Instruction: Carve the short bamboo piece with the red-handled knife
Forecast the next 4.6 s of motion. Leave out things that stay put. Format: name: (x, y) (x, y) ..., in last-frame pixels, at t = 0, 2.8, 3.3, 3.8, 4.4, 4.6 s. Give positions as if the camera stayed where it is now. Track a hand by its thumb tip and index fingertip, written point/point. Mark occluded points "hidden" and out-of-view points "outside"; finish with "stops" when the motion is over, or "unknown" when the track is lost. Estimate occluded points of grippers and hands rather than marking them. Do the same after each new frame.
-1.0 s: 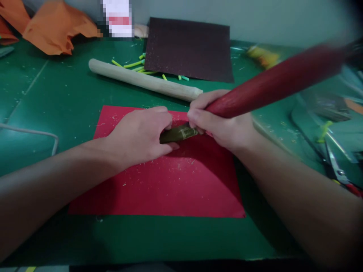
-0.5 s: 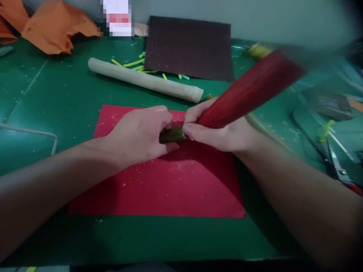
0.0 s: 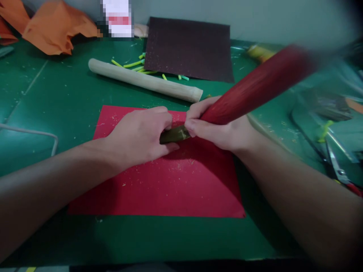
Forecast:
red-handled carving knife: (250, 91) (249, 93) (244, 95) (243, 93) (233, 102) (264, 84)
right hand: (183, 123)/(193, 131) (183, 112)/(192, 123) (185, 113)/(193, 121) (185, 122)/(190, 126) (183, 131)/(192, 137) (188, 114)/(196, 123)

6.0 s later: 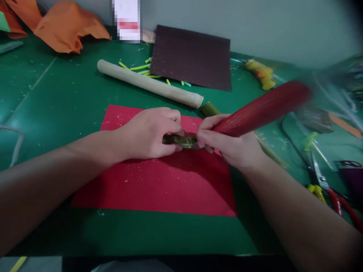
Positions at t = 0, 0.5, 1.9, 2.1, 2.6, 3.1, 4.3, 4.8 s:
red-handled carving knife: (254, 114) (251, 121) (266, 127) (262, 138) (273, 130) (263, 142) (265, 130) (273, 125)
right hand: (191, 134)/(199, 143) (190, 140)/(198, 145) (194, 139)/(202, 150) (192, 145)/(202, 157) (197, 130)/(204, 143) (190, 149)/(201, 159) (194, 139)/(203, 151) (198, 129)/(204, 144)

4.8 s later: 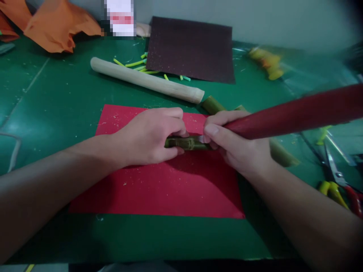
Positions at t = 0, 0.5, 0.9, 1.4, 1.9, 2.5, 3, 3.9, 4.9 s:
red-handled carving knife: (286, 118) (279, 120) (282, 122) (284, 125) (292, 126) (281, 126) (284, 123) (286, 130) (280, 130)
right hand: (199, 126)/(207, 142) (197, 132)/(203, 145) (198, 133)/(205, 146) (200, 128)/(205, 143) (204, 126)/(210, 143) (198, 131)/(205, 148) (201, 129)/(206, 146) (201, 127)/(205, 142) (198, 137)/(206, 153)

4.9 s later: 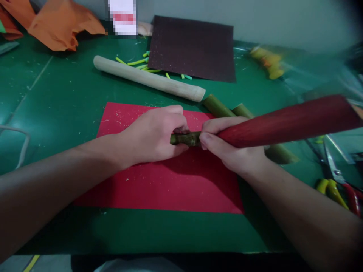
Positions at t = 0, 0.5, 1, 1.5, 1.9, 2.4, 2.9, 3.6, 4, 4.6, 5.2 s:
red-handled carving knife: (278, 126) (288, 124) (276, 134) (285, 122) (276, 132) (286, 121) (282, 123) (276, 132) (290, 117) (279, 117) (281, 117)
right hand: (198, 134)/(207, 149) (204, 123)/(208, 137) (197, 139)/(208, 154) (201, 129)/(210, 145) (195, 140)/(207, 153) (202, 129)/(209, 144) (199, 128)/(207, 141) (196, 140)/(208, 153) (205, 122)/(209, 137) (200, 132)/(207, 145) (200, 131)/(207, 143)

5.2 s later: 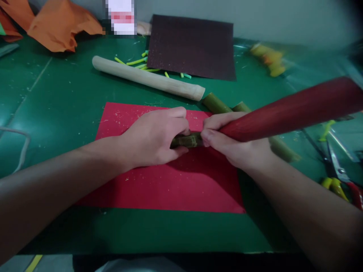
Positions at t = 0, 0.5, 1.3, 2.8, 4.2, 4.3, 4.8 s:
red-handled carving knife: (282, 114) (284, 106) (286, 106) (285, 116) (285, 120) stops
right hand: (199, 130)/(207, 142) (199, 123)/(206, 136) (199, 124)/(209, 140) stops

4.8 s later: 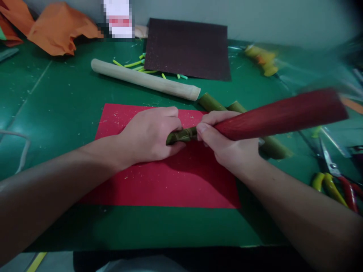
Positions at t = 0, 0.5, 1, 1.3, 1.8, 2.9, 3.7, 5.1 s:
red-handled carving knife: (272, 118) (271, 120) (275, 118) (279, 113) (273, 115) (270, 113) (279, 113) (275, 121)
right hand: (196, 125)/(204, 141) (195, 127)/(201, 142) (196, 125)/(205, 141) (199, 120)/(204, 136) (195, 125)/(202, 138) (196, 124)/(201, 136) (197, 122)/(204, 138) (197, 119)/(201, 129)

